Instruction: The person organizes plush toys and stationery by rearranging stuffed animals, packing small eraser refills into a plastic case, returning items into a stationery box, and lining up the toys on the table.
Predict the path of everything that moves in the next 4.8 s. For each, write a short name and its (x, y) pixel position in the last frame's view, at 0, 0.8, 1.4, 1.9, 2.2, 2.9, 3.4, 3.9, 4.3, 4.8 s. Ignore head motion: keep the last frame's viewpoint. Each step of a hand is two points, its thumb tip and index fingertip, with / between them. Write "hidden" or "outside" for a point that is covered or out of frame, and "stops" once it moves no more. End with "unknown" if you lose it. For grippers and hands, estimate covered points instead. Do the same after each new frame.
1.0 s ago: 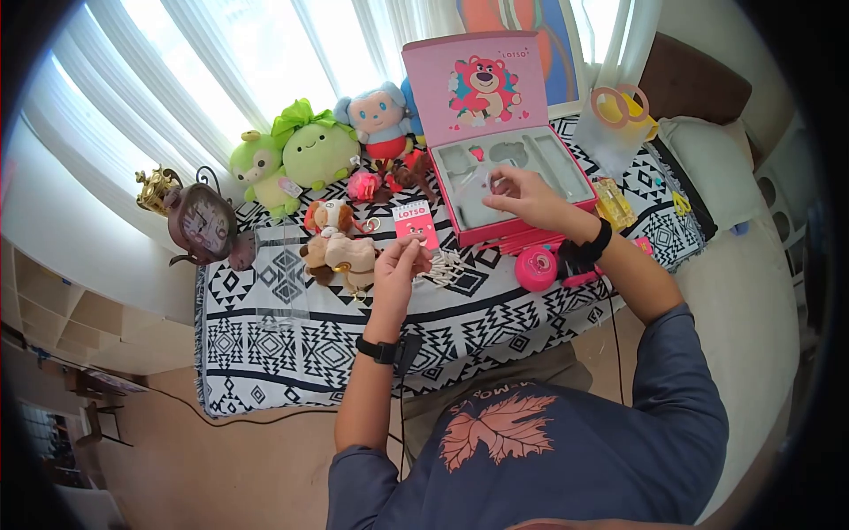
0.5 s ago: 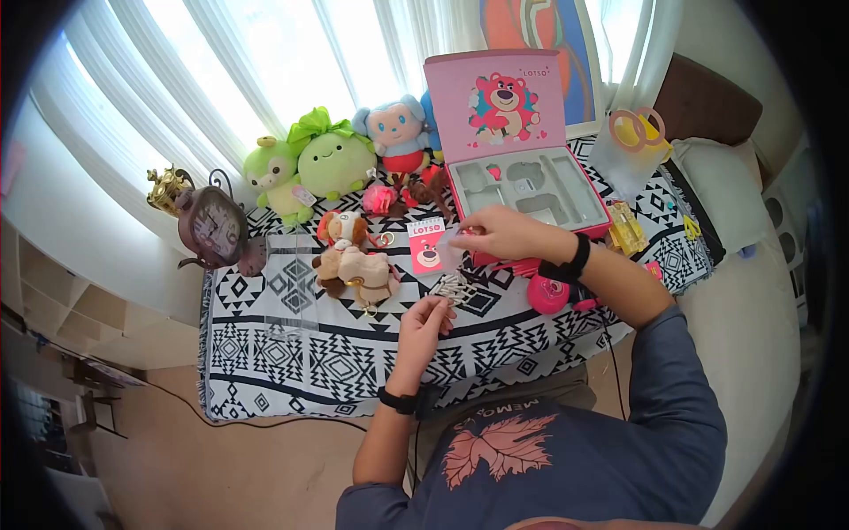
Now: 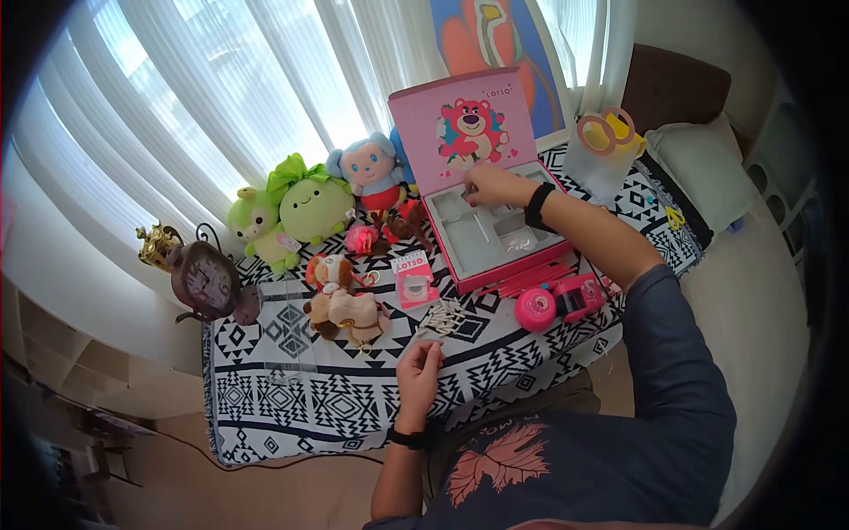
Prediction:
pink Lotso stationery box: (483, 183) (483, 183) (483, 183) (488, 185) (488, 176) (527, 220) (519, 220) (514, 219) (510, 218) (506, 222)
small pink eraser: (467, 198) (467, 194) (489, 296) (489, 303) stops
left hand: (435, 344)/(441, 345) (434, 348)/(439, 347) (440, 350)/(444, 349) (505, 345)/(506, 334) (470, 296)/(471, 286) (482, 245)/(447, 201) (480, 264)/(451, 229) (480, 274)/(465, 236) (497, 290)/(478, 242) (484, 312)/(482, 297)
right hand: (470, 199)/(472, 192) (471, 196)/(467, 189) (491, 273)/(485, 269) (514, 125)/(525, 93) (527, 131)/(533, 98) (597, 230)/(583, 183) (585, 230)/(570, 200) (578, 238)/(566, 213) (559, 256)/(556, 225) (563, 247)/(560, 227)

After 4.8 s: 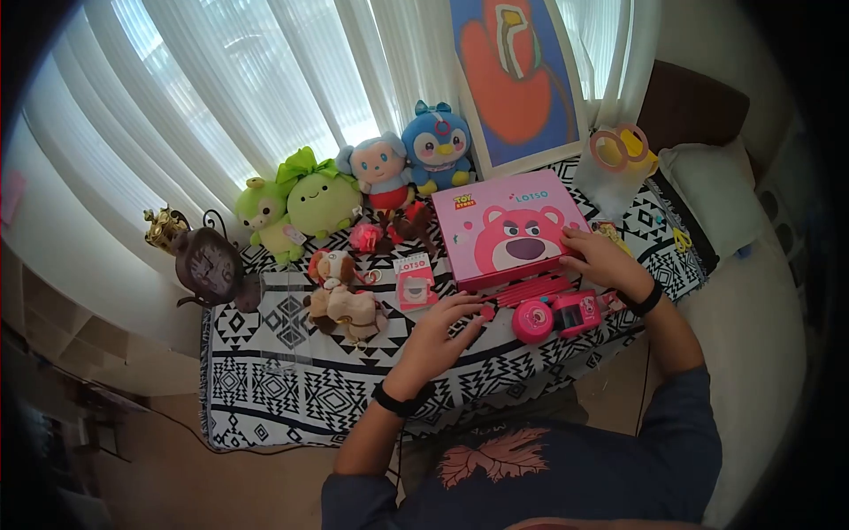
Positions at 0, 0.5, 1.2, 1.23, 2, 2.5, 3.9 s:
blue penguin plush: (436, 150) (436, 152) (484, 165) (502, 163) (563, 200) (566, 200) (575, 200)
light blue elephant plush: (381, 174) (381, 174) (386, 172) (387, 171) (494, 188) (508, 222) (508, 222)
green leafy cabbage plush: (321, 199) (321, 199) (321, 199) (321, 199) (321, 199) (324, 194) (421, 242)
green dinosaur plush: (269, 219) (269, 219) (269, 219) (269, 219) (269, 219) (269, 219) (344, 262)
left hand: (480, 321)/(480, 306) (418, 359)/(420, 351) (371, 169)/(350, 135) (372, 172)/(351, 134) (485, 216)/(473, 171) (347, 179)/(324, 159) (419, 313)/(411, 301)
right hand: (565, 262)/(564, 241) (432, 154)/(427, 115) (510, 188)/(516, 134) (527, 190)/(534, 130) (567, 253)/(570, 206) (576, 255)/(576, 202) (566, 313)/(552, 264)

